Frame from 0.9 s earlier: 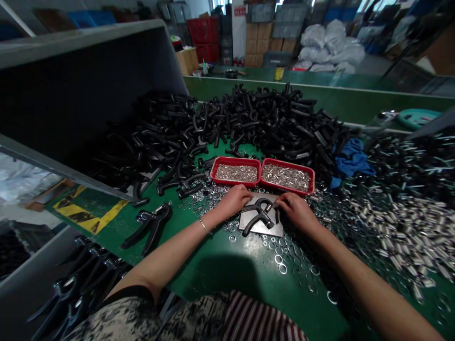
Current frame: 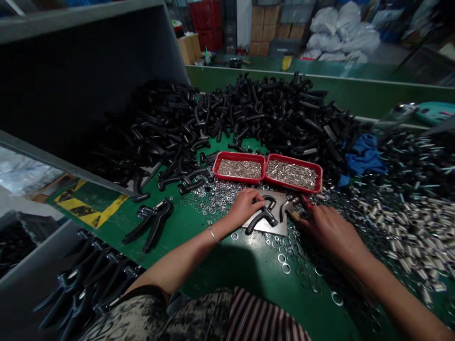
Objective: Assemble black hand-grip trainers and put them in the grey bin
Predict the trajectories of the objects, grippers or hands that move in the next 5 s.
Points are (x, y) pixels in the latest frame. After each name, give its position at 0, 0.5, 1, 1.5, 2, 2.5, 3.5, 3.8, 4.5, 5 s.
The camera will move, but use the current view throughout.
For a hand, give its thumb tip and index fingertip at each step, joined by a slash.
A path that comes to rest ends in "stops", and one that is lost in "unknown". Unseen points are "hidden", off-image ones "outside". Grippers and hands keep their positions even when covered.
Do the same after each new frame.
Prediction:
wooden-handled claw hammer: (314, 235) (321, 223) (300, 231) (322, 264) (335, 274) stops
red-handled screwdriver: (308, 203) (308, 203) (308, 203) (308, 203) (312, 208) (312, 193) (269, 188) (289, 189) (281, 199) (294, 196)
left hand: (264, 202)/(262, 204) (266, 205)/(264, 207) (262, 218)/(261, 188) (263, 215)/(263, 190) (256, 211)/(256, 199) (263, 217)/(260, 207) stops
right hand: (301, 218)/(305, 215) (308, 215)/(304, 219) (292, 223)/(294, 229) (313, 238)/(306, 248) (317, 214)/(318, 213) (304, 196)/(306, 195) (263, 194)/(266, 193) (284, 187)/(282, 192) (273, 203)/(277, 202) (286, 200)/(285, 200)

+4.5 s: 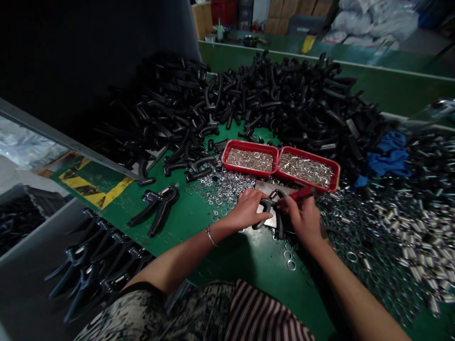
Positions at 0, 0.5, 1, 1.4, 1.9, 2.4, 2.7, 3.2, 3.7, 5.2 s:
red-handled screwdriver: (296, 196) (316, 195) (339, 203) (348, 213) stops
left hand: (272, 216)/(270, 200) (272, 213)/(268, 200) (272, 204)/(272, 191) (242, 155)/(243, 156) (245, 155)/(244, 157) (245, 152)/(245, 154) (245, 150)/(245, 153) (270, 218)/(275, 218) (271, 200)/(270, 201) (277, 197)/(278, 193)
right hand: (287, 199)/(290, 198) (304, 198)/(303, 197) (338, 208)/(343, 209) (280, 173)/(278, 174) (264, 161)/(265, 161) (264, 159)/(264, 160) (265, 159)/(264, 161) (269, 154)/(265, 157) (291, 198)/(291, 201) (336, 262)/(337, 259)

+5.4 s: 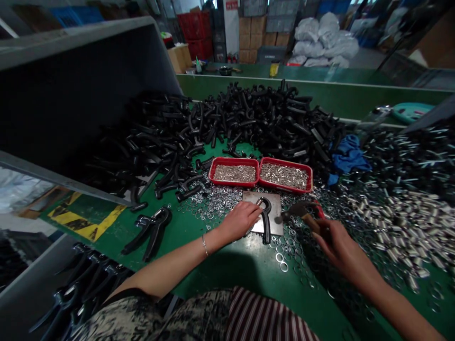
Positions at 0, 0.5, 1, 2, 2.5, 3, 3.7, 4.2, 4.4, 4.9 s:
wooden-handled claw hammer: (326, 241) (298, 217) (302, 215) (321, 264) (308, 271) stops
red-handled screwdriver: (320, 211) (320, 211) (320, 211) (320, 211) (320, 211) (318, 215) (325, 207) (328, 330) outside (320, 280)
left hand: (259, 219)/(263, 211) (260, 219)/(262, 211) (234, 172)/(235, 173) (257, 203)/(257, 204) (244, 232)/(251, 230) (268, 329)/(274, 338) (287, 309)/(279, 306) (266, 304)/(271, 305) (279, 306)/(281, 303) (252, 251)/(257, 242)
right hand: (312, 236)/(312, 225) (286, 212)/(280, 199) (286, 212)/(282, 197) (305, 241)/(303, 234) (317, 225)/(322, 218) (317, 215)/(324, 213) (317, 204)/(321, 203) outside outside (314, 275)/(303, 266)

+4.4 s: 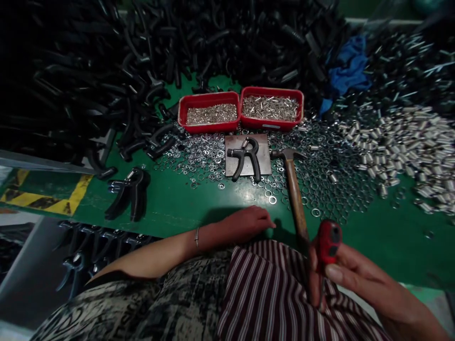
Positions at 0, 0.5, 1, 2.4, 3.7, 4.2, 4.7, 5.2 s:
black hand-grip trainer: (246, 159) (246, 159) (246, 159) (246, 159) (247, 160) (249, 157) (224, 165) (121, 183)
wooden-handled claw hammer: (296, 199) (296, 199) (296, 199) (296, 199) (287, 161) (281, 153) (291, 149) (283, 192)
red-handled screwdriver: (327, 252) (309, 193) (283, 123) (295, 105) (298, 116) stops
left hand: (269, 229)/(271, 227) (241, 191)/(245, 183) (250, 189)/(246, 191) (237, 157)/(238, 158) (235, 155)/(235, 150) (235, 153)/(233, 151) (211, 159)/(208, 156) (101, 178)/(105, 166)
right hand: (325, 269)/(317, 277) (302, 194)/(291, 190) (272, 131)/(275, 132) (288, 114)/(291, 115) (280, 161)/(281, 168) (270, 150)/(278, 158) (280, 155)/(286, 150) (282, 199)/(271, 184)

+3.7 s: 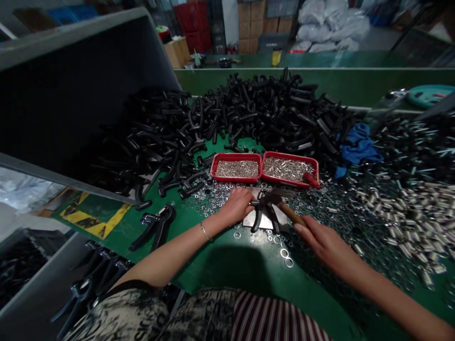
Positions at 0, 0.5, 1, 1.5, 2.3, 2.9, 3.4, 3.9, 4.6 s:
black hand-grip trainer: (264, 211) (266, 209) (243, 214) (154, 218) (153, 220) stops
wooden-handled claw hammer: (304, 226) (298, 214) (309, 210) (301, 253) (315, 252) stops
black plastic grip handle: hidden hidden hidden hidden (146, 179) (226, 201) (235, 236) (233, 218) (231, 213)
small silver coil spring: hidden hidden hidden hidden hidden hidden hidden (266, 234) (262, 220)
left hand: (254, 206)/(254, 201) (254, 204)/(252, 201) (233, 209)/(230, 205) (143, 214)/(148, 203) (147, 167)/(147, 166) (221, 204)/(229, 197) (229, 236)/(237, 231) (228, 217)/(235, 213) (232, 214)/(238, 211)
right hand: (297, 225)/(298, 231) (287, 211)/(295, 219) (297, 216)/(303, 210) (299, 263)/(288, 243) (373, 191)/(380, 202) unknown

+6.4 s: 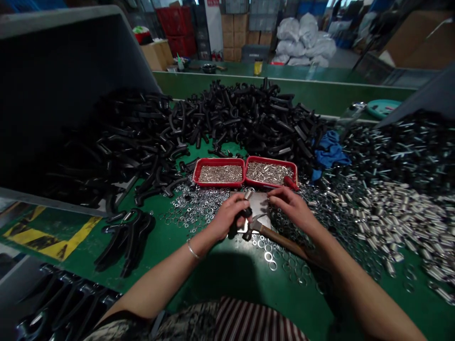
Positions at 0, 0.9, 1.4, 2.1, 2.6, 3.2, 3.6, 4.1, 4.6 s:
black plastic grip handle: (240, 217) (242, 201) (246, 212) (240, 212) (236, 216) (241, 221) (239, 220) (244, 207) (241, 207)
small silver coil spring: (249, 194) (242, 192) (245, 197) (229, 191) (228, 194) (235, 192) (237, 191) (243, 199) (239, 197)
adjusting screw with black knob: hidden hidden hidden (339, 186) (340, 172) (258, 210) (255, 210) (252, 210) (249, 211)
left hand: (247, 200)/(246, 203) (248, 194)/(252, 195) (249, 200)/(251, 201) (239, 190)/(239, 195) (237, 191)/(235, 197) (245, 193)/(247, 200) (248, 195)/(248, 200) (249, 200)/(245, 205) (245, 199)/(248, 197)
right hand: (273, 201)/(271, 200) (273, 201)/(271, 198) (254, 213)/(257, 209) (346, 182)/(340, 182) (337, 173)/(341, 174) (262, 214)/(262, 210) (259, 220)/(255, 212) (254, 203)/(251, 225) (249, 213)/(251, 221)

